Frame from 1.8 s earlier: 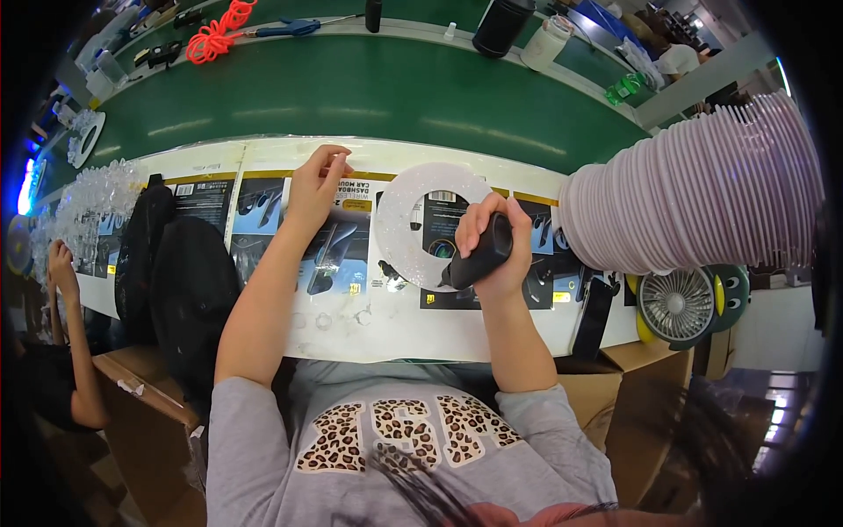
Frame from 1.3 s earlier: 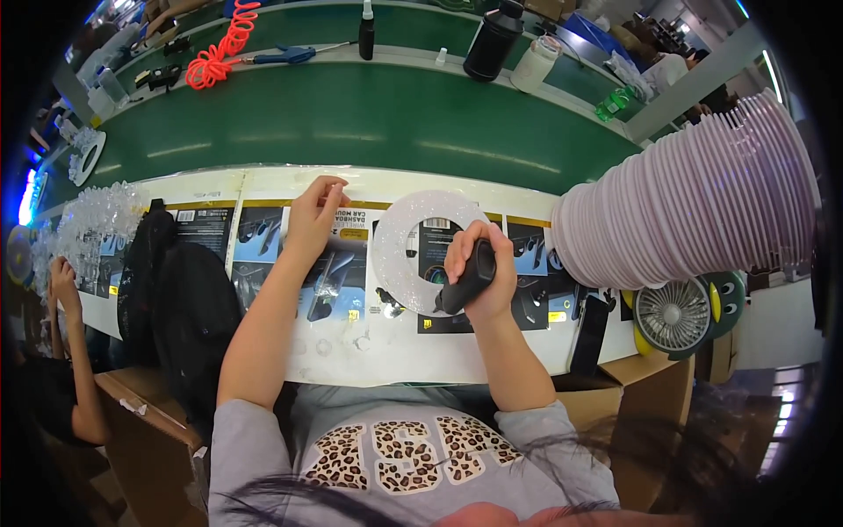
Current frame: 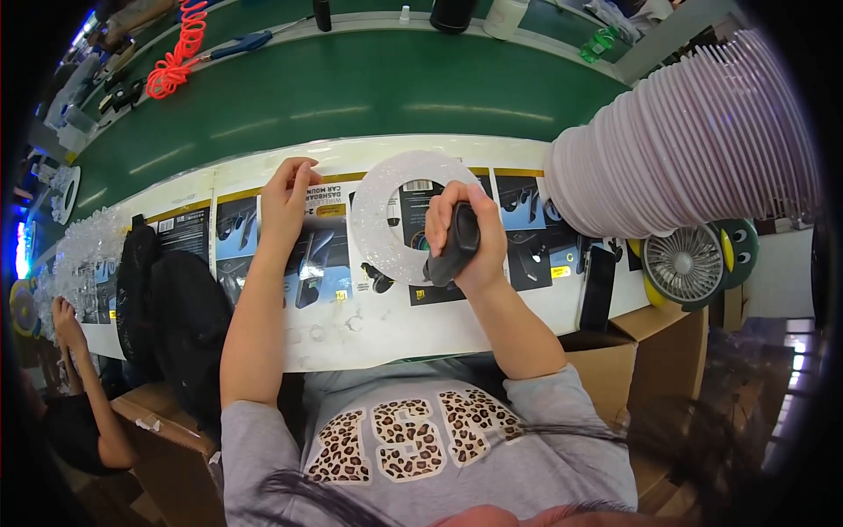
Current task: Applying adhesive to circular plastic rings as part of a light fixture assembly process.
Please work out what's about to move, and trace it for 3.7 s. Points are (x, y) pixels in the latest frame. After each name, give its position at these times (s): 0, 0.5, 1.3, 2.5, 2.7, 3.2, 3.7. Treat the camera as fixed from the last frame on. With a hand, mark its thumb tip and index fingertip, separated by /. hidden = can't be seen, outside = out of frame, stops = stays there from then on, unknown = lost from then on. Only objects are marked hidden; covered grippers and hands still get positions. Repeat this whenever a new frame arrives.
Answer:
black glue bottle: hidden (457, 245) (469, 239) (465, 239) (464, 237) (536, 209) (525, 207)

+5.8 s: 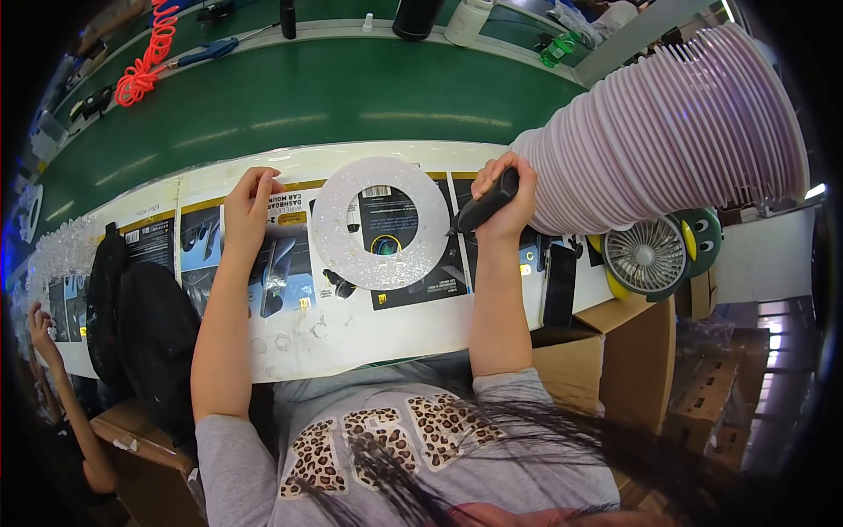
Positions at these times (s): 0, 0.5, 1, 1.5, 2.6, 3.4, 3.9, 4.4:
black glue bottle: (487, 203) (487, 207) (469, 210) (468, 208) (477, 205) (470, 164) (463, 156) (462, 156)
single white plastic ring: (382, 221) (382, 221) (382, 221) (382, 221) (382, 221) (382, 222) (357, 211) (273, 93)
right hand: (526, 157)/(497, 176) (526, 164)/(500, 180) (497, 164)/(469, 188) (495, 161)/(466, 185) (516, 165)/(485, 183) (510, 155)/(489, 141) (490, 150)/(472, 137) (485, 151)/(466, 137)

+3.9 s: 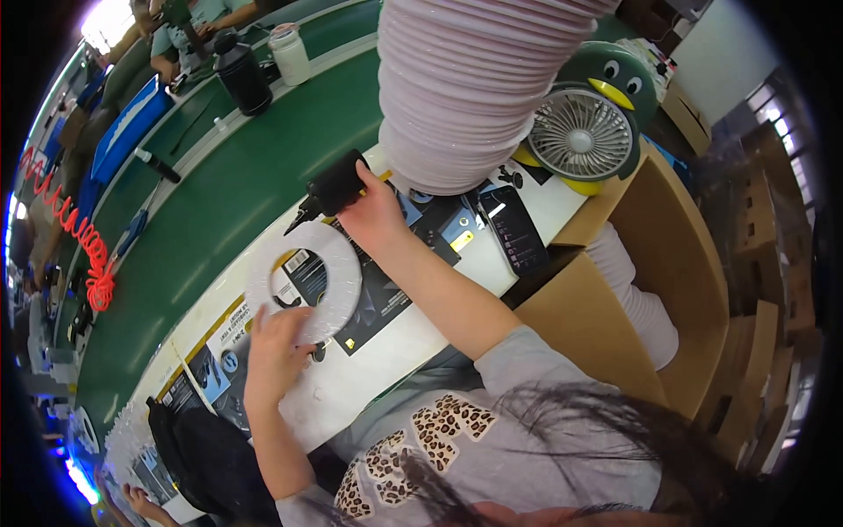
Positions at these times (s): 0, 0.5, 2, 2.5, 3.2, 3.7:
black glue bottle: (335, 188) (334, 188) (287, 204) (315, 250) (336, 278) (341, 282)
single white plastic ring: (303, 281) (181, 248) stops
left hand: (308, 348)/(307, 312) (243, 307)/(231, 284) (228, 481)/(221, 461) (213, 485)/(220, 463) (189, 432)/(203, 410) (187, 407)/(183, 401)
right hand: (361, 160)/(342, 160) (358, 164)/(338, 163) (305, 195)/(289, 204) (315, 282)/(311, 241) (340, 306)/(336, 261) (434, 265)/(440, 199)

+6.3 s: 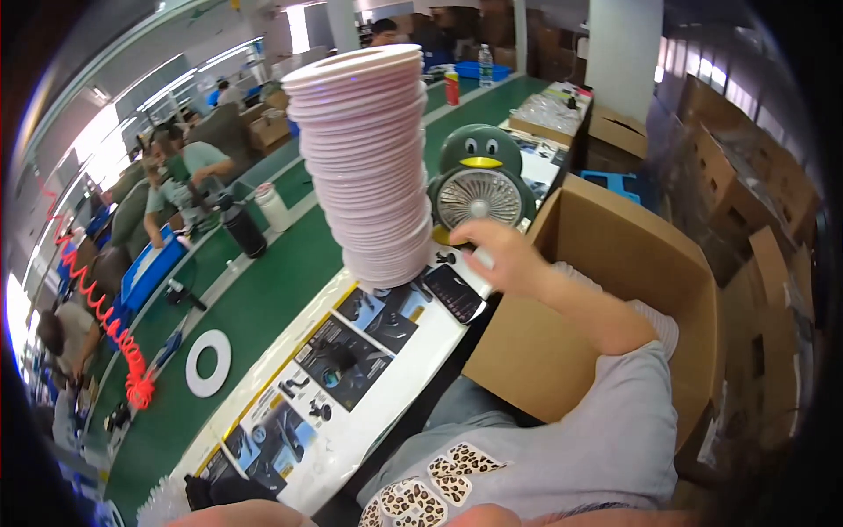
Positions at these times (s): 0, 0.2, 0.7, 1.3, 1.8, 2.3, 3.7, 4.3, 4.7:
black glue bottle: (339, 358) (339, 358) (339, 358) (339, 358) (339, 358) (339, 358) (339, 358) (332, 358) (237, 394)
small stack of white plastic rings: hidden hidden hidden hidden hidden hidden (346, 71) (273, 49) (248, 270)
right hand: (471, 256)/(461, 239) (476, 304)/(464, 297) (476, 315)/(458, 307) (459, 332)/(447, 292) (456, 332)/(448, 293) (417, 349)/(411, 321) (356, 105)/(354, 81) (315, 109)/(289, 60) (296, 334)/(262, 299)

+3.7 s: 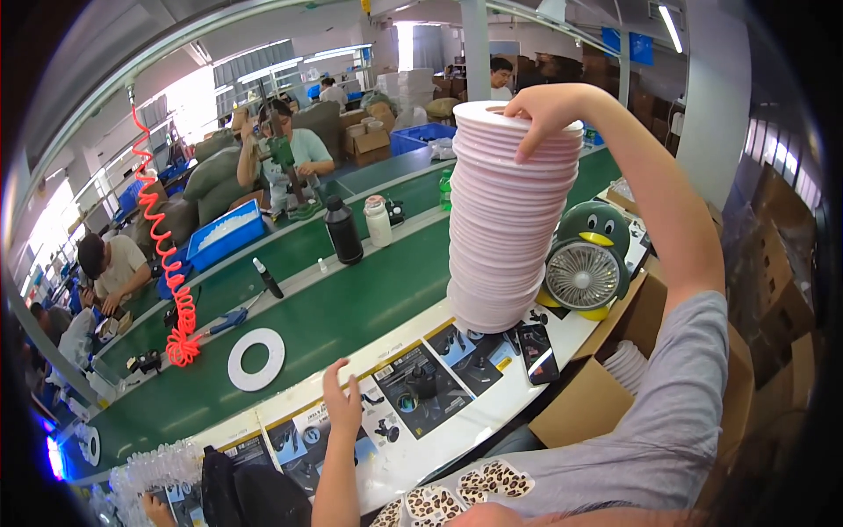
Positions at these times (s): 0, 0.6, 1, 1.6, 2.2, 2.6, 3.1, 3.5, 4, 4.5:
black glue bottle: (419, 379) (416, 381) (314, 391) (314, 398) (368, 358) (391, 325) (407, 320) (425, 317) (414, 333) (408, 322)
small stack of white plastic rings: (514, 121) (470, 81) (372, 280) (390, 395) stops
left hand: (352, 380)/(342, 363) (428, 396)/(411, 374) (331, 401)/(314, 392) (330, 408)/(308, 398) (377, 380)/(353, 360) (395, 519)/(401, 519) (452, 490)/(452, 481) (421, 489)/(410, 480) (392, 519)/(386, 514) (322, 451)/(326, 447)
right hand: (523, 160)/(517, 133) (504, 158)/(485, 98) (409, 355)/(384, 314) (433, 431)/(394, 411) (383, 379)/(378, 361) (411, 330)/(400, 326) (427, 314)/(415, 324) (439, 307)/(431, 313) (425, 325)/(420, 334) (413, 311)/(411, 321)

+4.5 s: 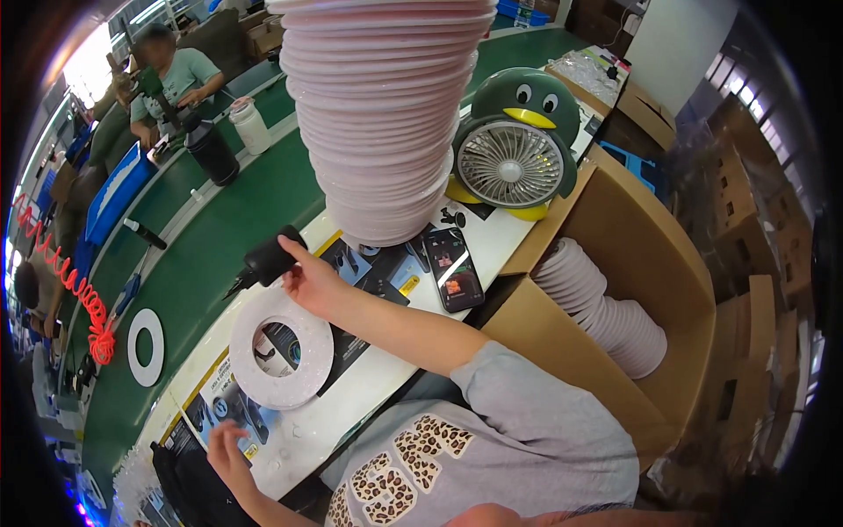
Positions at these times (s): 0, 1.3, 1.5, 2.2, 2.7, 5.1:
black glue bottle: (271, 258) (270, 271) (282, 282) (320, 282) stops
left hand: (231, 431)/(235, 424) (194, 373)/(195, 363) (205, 369)/(207, 362) (220, 364)/(221, 356) unknown
right hand: (283, 237)/(286, 249) (280, 243)/(271, 248) (283, 253)/(272, 256) (325, 223)/(310, 260) (326, 230)/(312, 271) (327, 231)/(318, 265)

